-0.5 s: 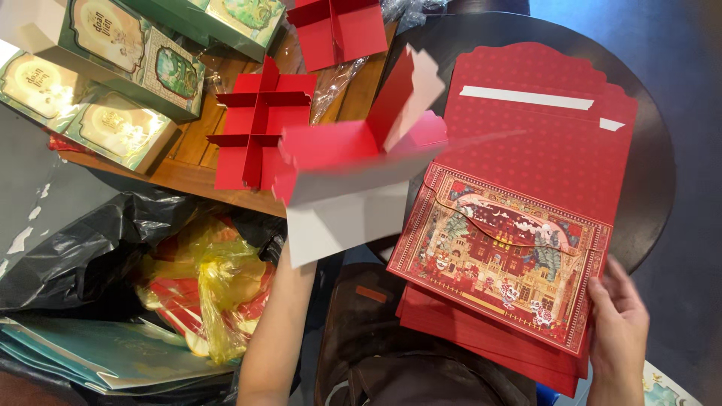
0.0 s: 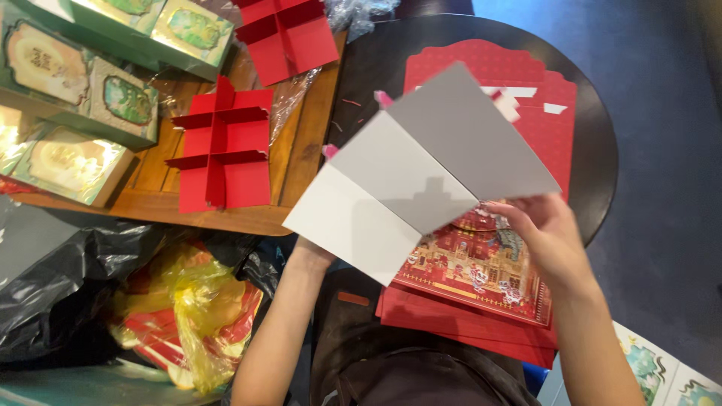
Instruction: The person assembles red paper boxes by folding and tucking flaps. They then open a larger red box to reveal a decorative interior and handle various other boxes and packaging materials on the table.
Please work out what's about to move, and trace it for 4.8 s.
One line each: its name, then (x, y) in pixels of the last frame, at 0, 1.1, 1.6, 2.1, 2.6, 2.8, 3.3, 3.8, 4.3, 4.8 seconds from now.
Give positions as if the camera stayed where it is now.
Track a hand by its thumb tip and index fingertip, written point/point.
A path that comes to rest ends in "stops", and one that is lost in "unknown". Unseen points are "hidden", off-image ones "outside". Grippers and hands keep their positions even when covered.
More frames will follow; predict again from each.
red cardboard divider insert with white underside: (415, 175) (490, 204) (458, 205) (279, 119) (191, 149) stops
yellow plastic bag of red and gold paper pieces: (186, 316) (186, 316) (186, 316) (186, 316) (186, 316) (186, 316) (172, 319) (165, 326) (156, 355) (156, 355)
left hand: (330, 191)/(348, 180) (430, 233)/(446, 211) (397, 250)/(397, 235) (223, 199)/(206, 181) (158, 282)/(135, 277) (139, 356)/(103, 374) (213, 296)/(158, 300) (184, 313)/(177, 314) (291, 310)/(294, 271) (414, 310)/(379, 242)
right hand: (513, 200)/(511, 170) (540, 206)/(499, 184) (507, 197)/(469, 182) (439, 178)/(357, 174) (279, 254)/(272, 234) (263, 292)/(257, 265) (271, 315)/(261, 303) (269, 314)/(262, 307) (281, 329)/(266, 299) (469, 280)/(478, 236)

